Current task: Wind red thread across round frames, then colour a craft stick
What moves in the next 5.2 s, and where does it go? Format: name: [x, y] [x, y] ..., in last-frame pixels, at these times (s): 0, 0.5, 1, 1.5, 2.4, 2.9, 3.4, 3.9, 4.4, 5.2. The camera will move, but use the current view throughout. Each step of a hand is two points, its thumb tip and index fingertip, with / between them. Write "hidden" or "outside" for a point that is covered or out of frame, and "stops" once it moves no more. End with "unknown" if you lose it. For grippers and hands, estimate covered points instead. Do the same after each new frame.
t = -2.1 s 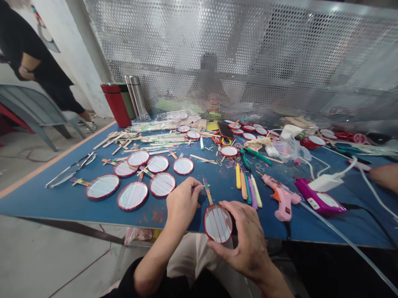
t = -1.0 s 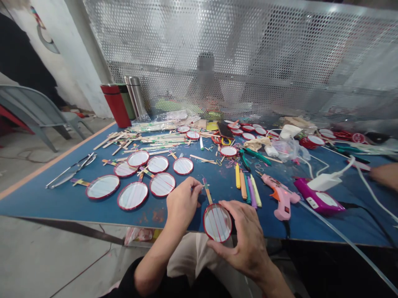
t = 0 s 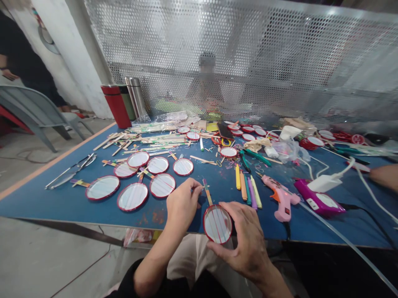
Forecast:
right hand: [210, 238]/[222, 205] [208, 238]/[219, 205] [200, 239]/[216, 203] stops

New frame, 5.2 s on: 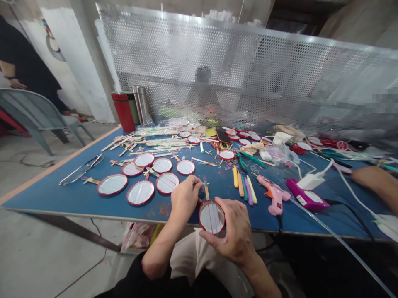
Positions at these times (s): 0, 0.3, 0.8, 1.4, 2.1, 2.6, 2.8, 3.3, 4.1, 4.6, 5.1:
red-rimmed round frame with craft stick handle: [211, 217] [212, 217] [211, 217] [211, 217] [211, 217] [211, 217] [211, 217] [211, 217] [211, 217] [221, 208] [233, 203]
short wooden stick piece: [205, 184] [205, 184] [204, 184] [204, 184] [204, 183] [205, 183] [205, 183] [205, 184] [205, 183] [221, 175] [234, 171]
left hand: [200, 183]/[201, 187] [200, 184]/[201, 187] [200, 183]/[201, 187] [199, 183]/[201, 188] [199, 183]/[201, 187] [200, 183]/[202, 188] [200, 183]/[202, 187] [200, 183]/[202, 187] [198, 181]/[202, 182] [194, 185]/[191, 165] [207, 206]/[195, 162]
right hand: [201, 231]/[215, 200] [201, 232]/[215, 200] [201, 231]/[215, 200] [201, 231]/[215, 201] [201, 231]/[215, 200] [202, 231]/[215, 200] [201, 230]/[215, 201] [201, 230]/[214, 200] [201, 230]/[215, 200] [211, 214]/[231, 195] [223, 207]/[244, 192]

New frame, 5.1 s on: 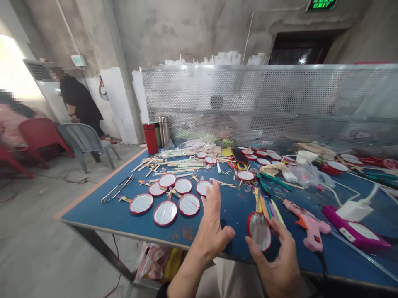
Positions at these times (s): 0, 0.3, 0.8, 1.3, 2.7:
red-rimmed round frame with craft stick handle: [259, 231] [259, 226] [239, 170] [211, 171] [209, 173]
left hand: [234, 231]/[217, 185] [240, 232]/[225, 187] [242, 227]/[228, 189] [225, 212]/[232, 198] [224, 209]/[235, 207]
right hand: [249, 234]/[270, 218] [252, 229]/[269, 213] [241, 173]/[248, 165] [206, 177]/[209, 163] [213, 167]/[214, 160]

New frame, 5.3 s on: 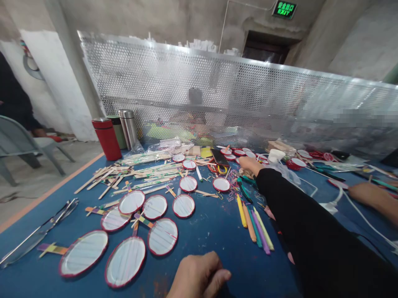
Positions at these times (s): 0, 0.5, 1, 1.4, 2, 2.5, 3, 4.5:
red-rimmed round lid with white inside: hidden hidden [234, 164] [214, 226] [225, 248] [231, 268] [236, 291] [227, 255]
left hand: [225, 271]/[217, 285] [225, 270]/[216, 285] [217, 254]/[212, 269] [198, 236]/[193, 217] [213, 248]/[209, 227] [207, 243]/[203, 226] [216, 253]/[221, 243] [213, 247]/[212, 247]

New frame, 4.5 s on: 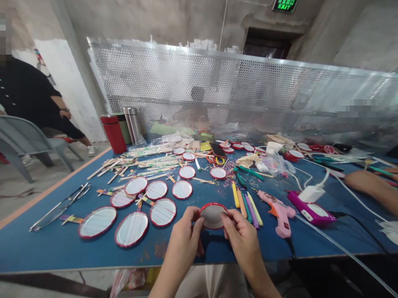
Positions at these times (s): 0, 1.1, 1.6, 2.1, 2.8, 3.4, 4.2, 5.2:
red-rimmed round lid with white inside: [213, 215] [213, 214] [213, 219] [211, 219] [211, 218] [210, 219] [213, 222] [213, 225]
left hand: [205, 217]/[205, 219] [204, 216]/[204, 217] [205, 219]/[203, 210] [207, 222]/[203, 203] [206, 223]/[203, 203] [204, 217]/[207, 217] [203, 218]/[206, 216] [204, 223]/[209, 220]
right hand: [221, 214]/[219, 222] [225, 213]/[222, 213] [224, 214]/[223, 225] [223, 213]/[221, 212] [222, 213]/[220, 213] [220, 216]/[220, 224] [206, 171]/[207, 174] unknown

